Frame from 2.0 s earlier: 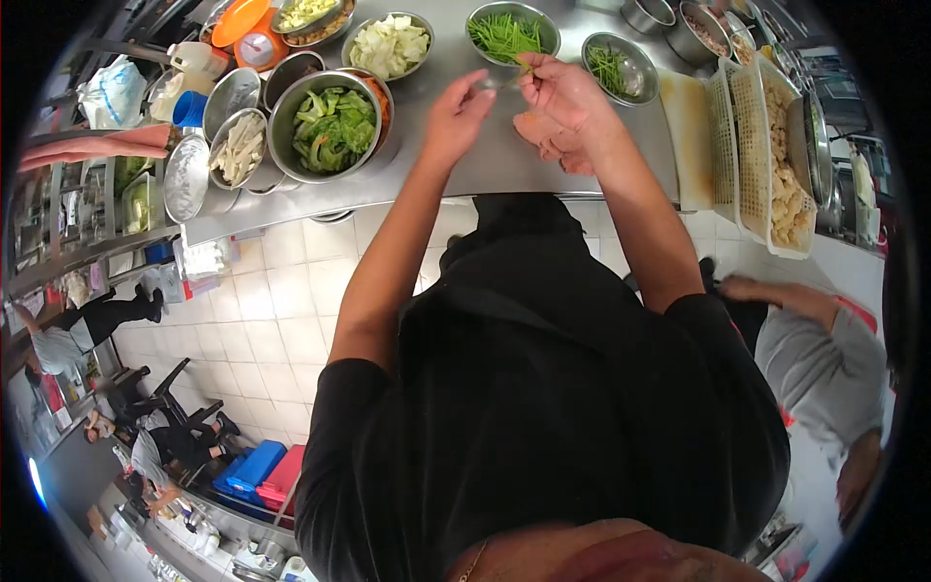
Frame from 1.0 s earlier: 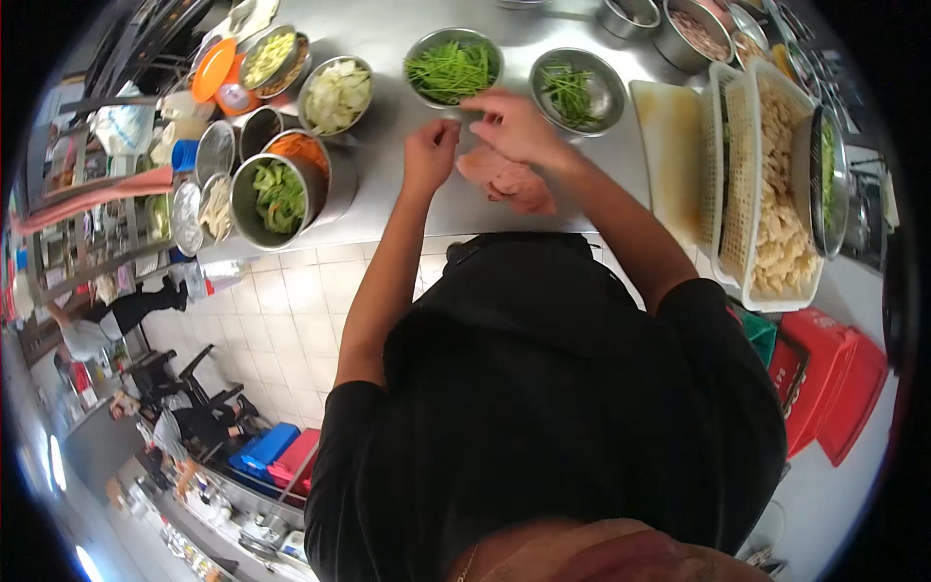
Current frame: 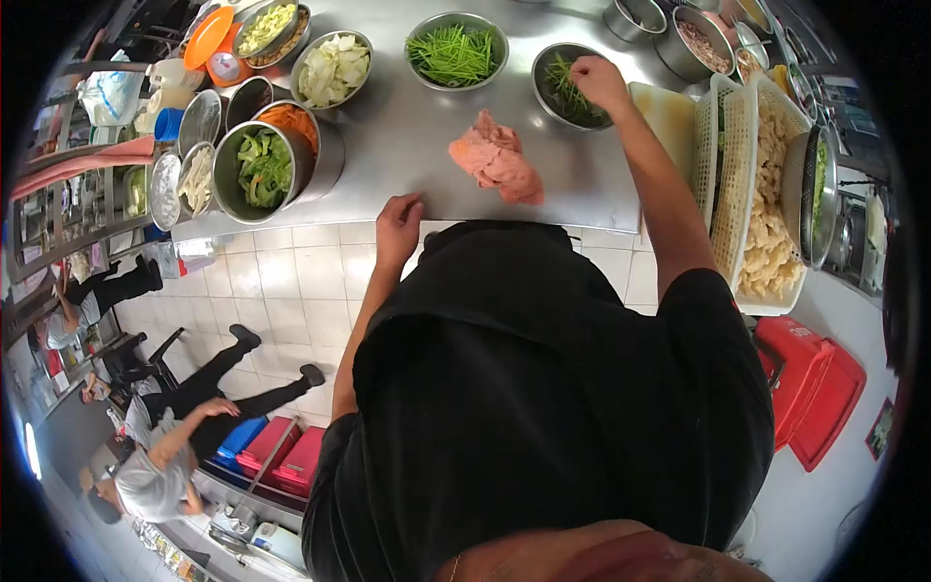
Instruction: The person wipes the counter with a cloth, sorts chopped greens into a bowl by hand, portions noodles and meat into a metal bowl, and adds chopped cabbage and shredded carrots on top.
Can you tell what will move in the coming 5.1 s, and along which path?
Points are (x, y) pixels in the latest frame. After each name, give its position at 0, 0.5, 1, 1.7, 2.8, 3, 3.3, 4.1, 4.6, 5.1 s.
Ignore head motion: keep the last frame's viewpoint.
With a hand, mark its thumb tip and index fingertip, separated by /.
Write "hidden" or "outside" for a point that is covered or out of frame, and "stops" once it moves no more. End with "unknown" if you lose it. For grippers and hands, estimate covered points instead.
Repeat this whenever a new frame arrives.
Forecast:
left hand: (418, 206)/(417, 197) (399, 217)/(399, 208) (399, 218)/(399, 208) (399, 219)/(398, 210) (392, 225)/(392, 214) stops
right hand: (574, 74)/(570, 70) (597, 65)/(593, 60) (591, 71)/(591, 63) (605, 58)/(604, 59) (585, 69)/(583, 63) (587, 76)/(587, 72) (606, 72)/(604, 68) (595, 67)/(594, 69) (573, 92)/(576, 90) (592, 79)/(590, 79)

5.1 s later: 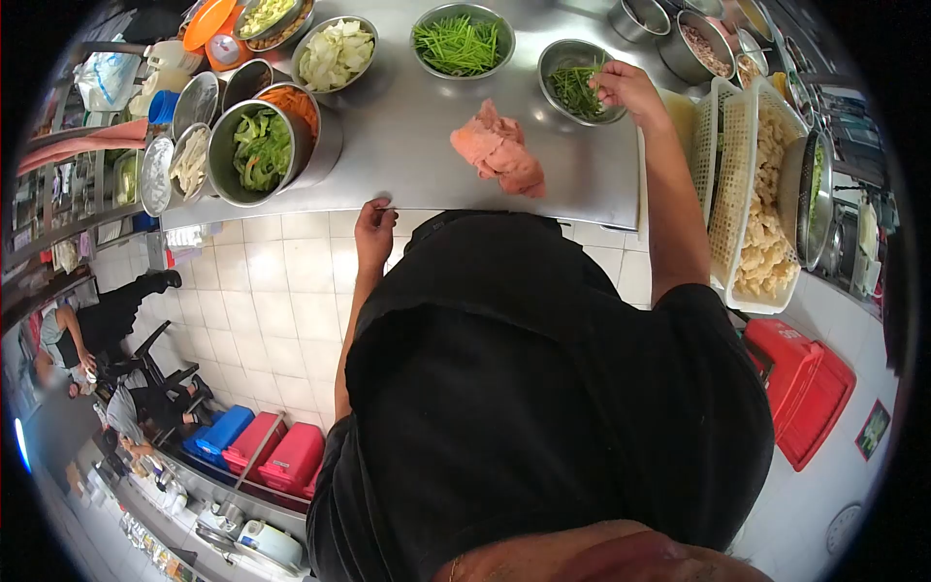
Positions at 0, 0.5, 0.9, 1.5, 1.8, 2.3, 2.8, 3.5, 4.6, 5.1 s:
steel bowl of bright green stalks: (463, 41) (463, 41) (463, 41) (463, 41) (463, 41) outside outside stops
steel mixing bowl: (583, 81) (583, 81) (583, 81) (583, 81) (583, 81) (583, 81) (583, 81) (589, 80) (515, 101) (390, 148)
bunch of green vegetable trimmings: (576, 89) (576, 89) (576, 89) (576, 89) (576, 89) (576, 89) (582, 86) (588, 84) (506, 105) (392, 151)
few green stalks: (598, 65) (598, 67) (492, 39) hidden hidden hidden hidden hidden hidden hidden
left hand: (391, 211)/(388, 203) (391, 212)/(389, 203) (391, 212)/(387, 203) (392, 218)/(387, 203) (393, 209)/(388, 202) (389, 238)/(384, 229) (387, 269)/(383, 261) (460, 144)/(461, 140) (474, 112)/(466, 113) (371, 189)/(363, 196)
right hand: (597, 75)/(596, 75) (596, 73)/(597, 73) (494, 26)/(493, 27) (512, 22)/(514, 21) (504, 65)/(512, 59) (450, 8)/(445, 4) outside (613, 116)/(613, 118) (578, 137)/(590, 119) (506, 194)/(493, 178)

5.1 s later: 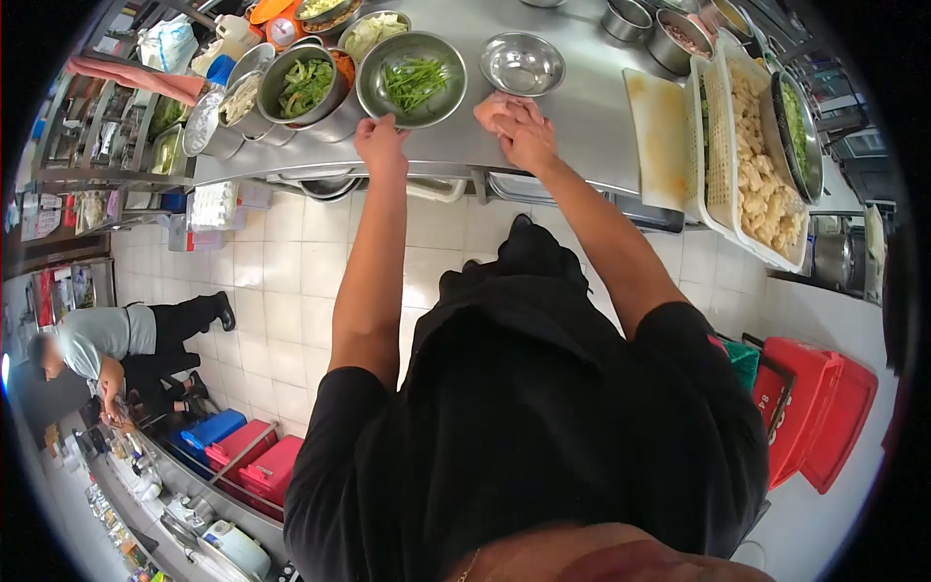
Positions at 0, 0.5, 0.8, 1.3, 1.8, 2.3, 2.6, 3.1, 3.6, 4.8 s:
pink cleaning cloth: (502, 112) (609, 192) (621, 280) (683, 396) (765, 419) (775, 408) (783, 394) (769, 403) (780, 383) (765, 401)
steel mixing bowl: (412, 79) (452, 140) (562, 188) (724, 346) (770, 398) (805, 409) (810, 413) (807, 407) (810, 415) (817, 320)
bunch of green vegetable trimmings: (413, 83) (451, 136) (532, 175) (679, 303) (730, 359) (760, 362) (738, 378) stops
left hand: (392, 113)/(385, 119) (426, 172)/(421, 173) (525, 206)/(523, 195) (712, 331)/(714, 330) (764, 374)/(766, 372) (799, 385)/(801, 387) (807, 393)/(809, 392) (806, 388)/(807, 388) (809, 395)/(810, 395) (810, 300)/(809, 299)
right hand: (511, 140)/(499, 123) (607, 212)/(605, 195) (645, 282)/(643, 266) (714, 420)/(715, 408) (775, 437)/(783, 437) (799, 399)/(807, 398) (793, 403)/(800, 394) (784, 420)/(786, 415) (793, 408)/(798, 405) (789, 392)/(785, 395)

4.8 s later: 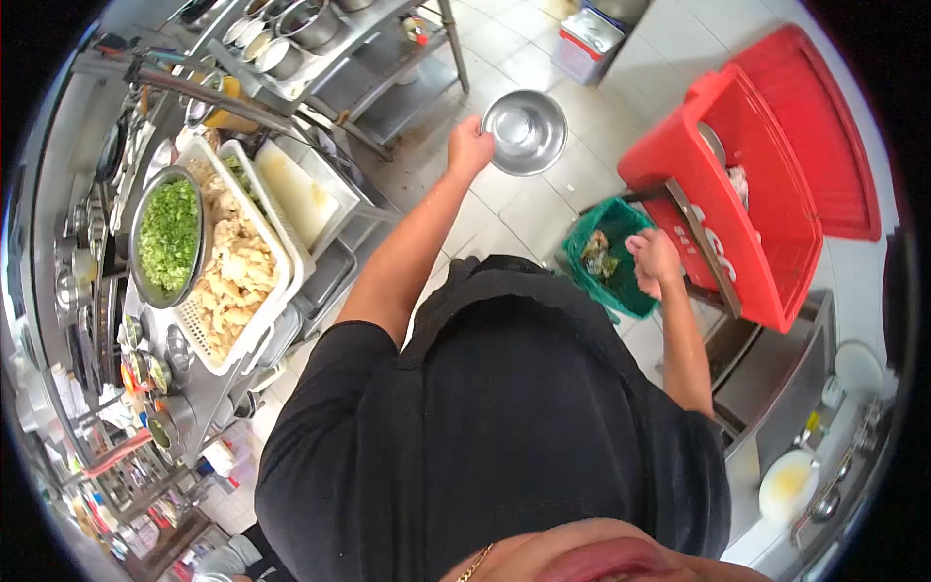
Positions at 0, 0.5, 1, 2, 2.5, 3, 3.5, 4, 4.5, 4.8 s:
pink cleaning cloth: (643, 262) (600, 234) (519, 26) outside outside hidden hidden hidden hidden hidden
steel mixing bowl: (524, 132) (474, 115) (441, 52) outside outside outside outside outside outside outside
left hand: (482, 133)/(477, 136) (443, 124)/(439, 129) (418, 70)/(414, 70) outside outside outside outside outside outside outside
right hand: (634, 240)/(639, 244) (611, 200)/(614, 203) outside unknown

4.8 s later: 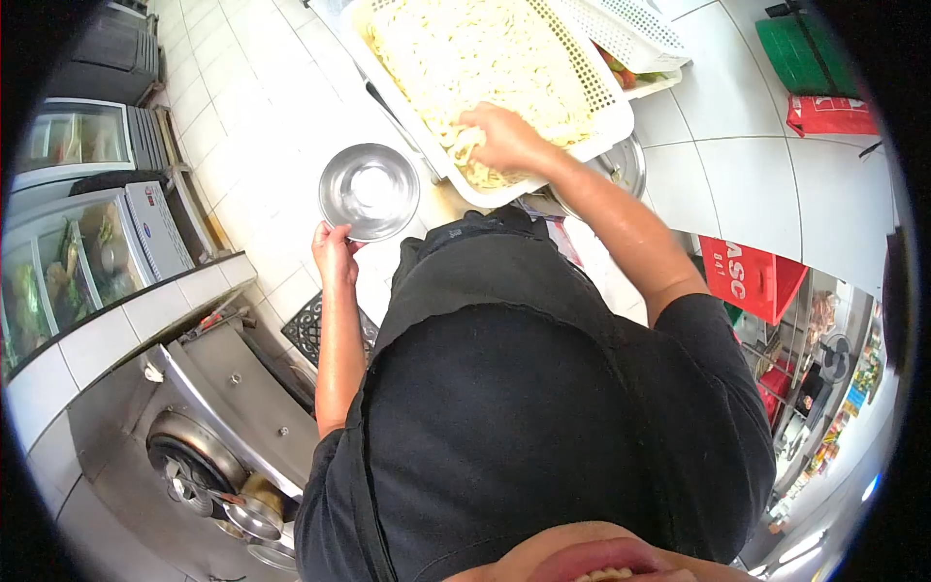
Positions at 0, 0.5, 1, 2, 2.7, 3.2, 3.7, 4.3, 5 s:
steel mixing bowl: (370, 192) (348, 192) (355, 190) (358, 168) (385, 124) (406, 105) (428, 87) (413, 86) (412, 86)
large handful of yellow noodles: (465, 143) (503, 133) (511, 143) (521, 119) (582, 27) (561, 22) (519, 14) (414, 99) (413, 99)
left hand: (345, 225)/(341, 224) (331, 229)/(325, 227) (337, 227)/(331, 226) (338, 210)/(332, 207) (348, 172)/(341, 179) unknown
right hand: (480, 145)/(458, 119) (537, 121)/(513, 112) (557, 138)/(531, 118) (543, 96)/(520, 78) outside unknown

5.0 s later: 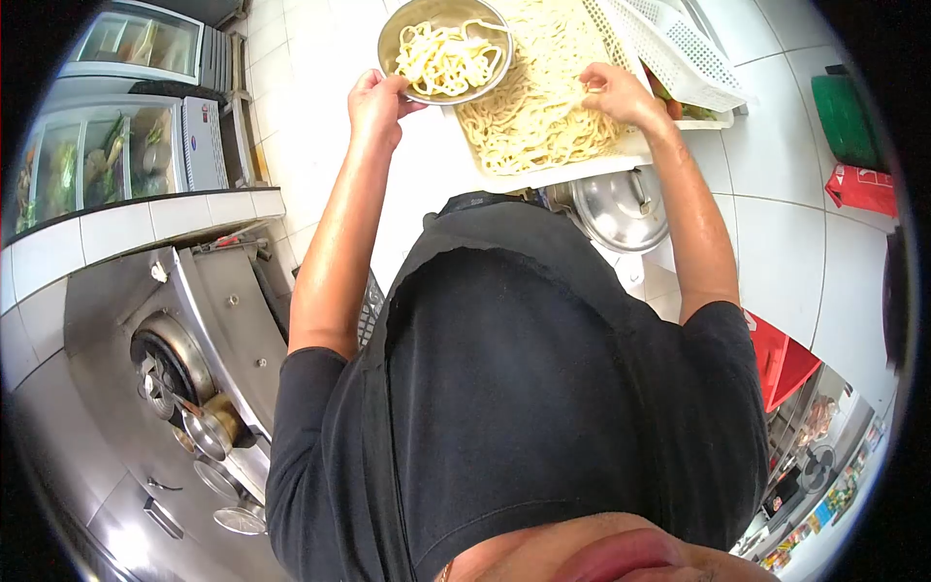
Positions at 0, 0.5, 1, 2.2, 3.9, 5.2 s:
steel mixing bowl: (445, 47) (454, 52) (459, 52) (470, 54) hidden (663, 364)
large handful of yellow noodles: (444, 58) (455, 61) (461, 61) (470, 62) hidden (660, 367)
small handful of yellow noodles: (579, 99) (524, 128) (632, 6) (480, 54) hidden hidden
left hand: (403, 79)/(393, 82) (409, 78)/(404, 78) (414, 79)/(411, 74) (421, 73)/(412, 72) unknown
right hand: (586, 101)/(583, 81) (543, 123)/(531, 116) outside (608, 106)/(611, 87) unknown

